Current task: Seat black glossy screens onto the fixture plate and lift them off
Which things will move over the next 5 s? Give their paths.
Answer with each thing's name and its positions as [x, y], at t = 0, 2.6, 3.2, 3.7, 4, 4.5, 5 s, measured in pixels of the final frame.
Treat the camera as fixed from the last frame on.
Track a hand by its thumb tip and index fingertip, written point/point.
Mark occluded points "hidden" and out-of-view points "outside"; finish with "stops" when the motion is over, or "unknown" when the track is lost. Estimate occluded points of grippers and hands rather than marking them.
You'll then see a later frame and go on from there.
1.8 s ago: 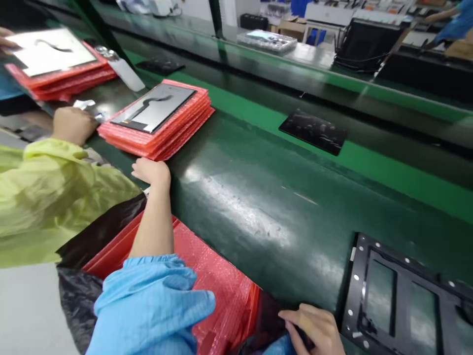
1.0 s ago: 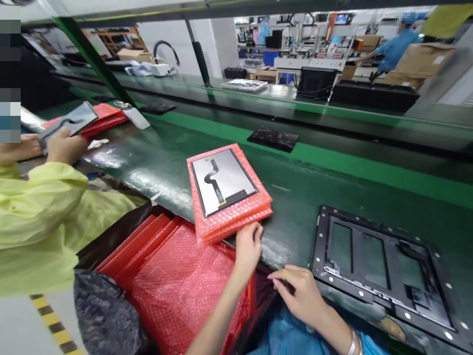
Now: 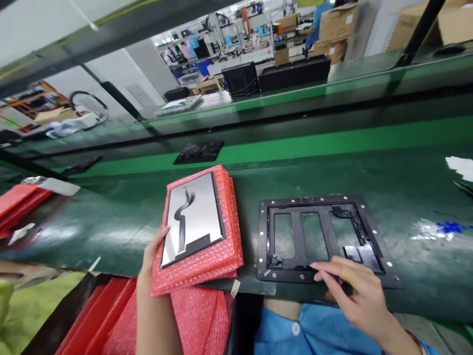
black glossy screen with silver back: hidden [379, 190] [352, 235] [354, 237] [356, 236] [341, 236] [326, 234]
red bubble-wrap sleeve: hidden [197, 223] [200, 282] stops
right hand: [325, 272]/[310, 269] [419, 197]/[417, 203] [357, 213]/[362, 209] [352, 217]/[355, 214] [352, 218]/[356, 213] [348, 214]/[355, 210] unknown

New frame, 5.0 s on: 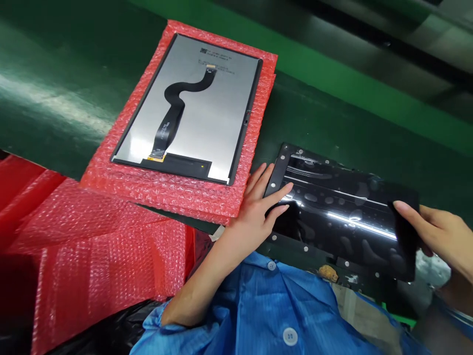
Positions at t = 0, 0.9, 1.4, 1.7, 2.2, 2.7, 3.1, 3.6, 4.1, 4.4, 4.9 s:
black glossy screen with silver back: [349, 214] [355, 207] [366, 211] [387, 218] [381, 202] [342, 166] [389, 154] [450, 141] outside [439, 37] [439, 37]
thin black plastic frame: hidden outside outside outside outside outside outside outside outside [468, 103] [447, 95]
left hand: [283, 206]/[293, 187] [375, 274]/[374, 252] [353, 179]/[347, 164] [379, 170]/[374, 158] [360, 131]/[326, 139] [290, 109]/[285, 114] [331, 112]/[321, 127] [376, 173]/[345, 161] [332, 233]/[352, 186] [330, 249]/[349, 199] [376, 202]/[373, 174]

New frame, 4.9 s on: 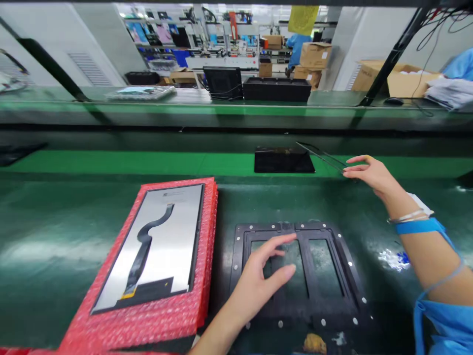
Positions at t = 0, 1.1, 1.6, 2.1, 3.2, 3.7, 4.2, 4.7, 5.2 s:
black glossy screen with silver back: [154, 246] [171, 236] [159, 236] [267, 261] hidden [330, 264] [319, 275] stops
thin black plastic frame: [327, 159] [297, 264] [315, 263] [315, 263] [315, 263] hidden hidden hidden hidden
left hand: [294, 266]/[294, 238] [141, 243]/[126, 247] [125, 247]/[106, 264] [247, 292]/[230, 261] [257, 227]/[254, 214] [249, 271]/[241, 244] [260, 292]/[256, 258] [259, 291]/[261, 262] [259, 291]/[263, 265]
right hand: [341, 174]/[346, 165] [341, 320]/[325, 293] [338, 315]/[327, 297] [347, 322]/[337, 296] unknown

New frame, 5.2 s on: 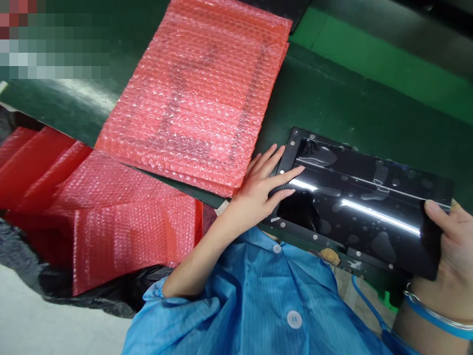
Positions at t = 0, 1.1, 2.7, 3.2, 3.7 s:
black glossy screen with silver back: [367, 207] [355, 202] [356, 194] [373, 194] [383, 136]
left hand: [290, 190]/[304, 170] [293, 197]/[303, 173] [379, 162]/[374, 147] [334, 113]/[310, 126] [313, 70]/[297, 92]
right hand: [413, 204]/[422, 200] [409, 197]/[422, 216] [417, 161]/[415, 171] outside/[436, 187] outside/[432, 186]

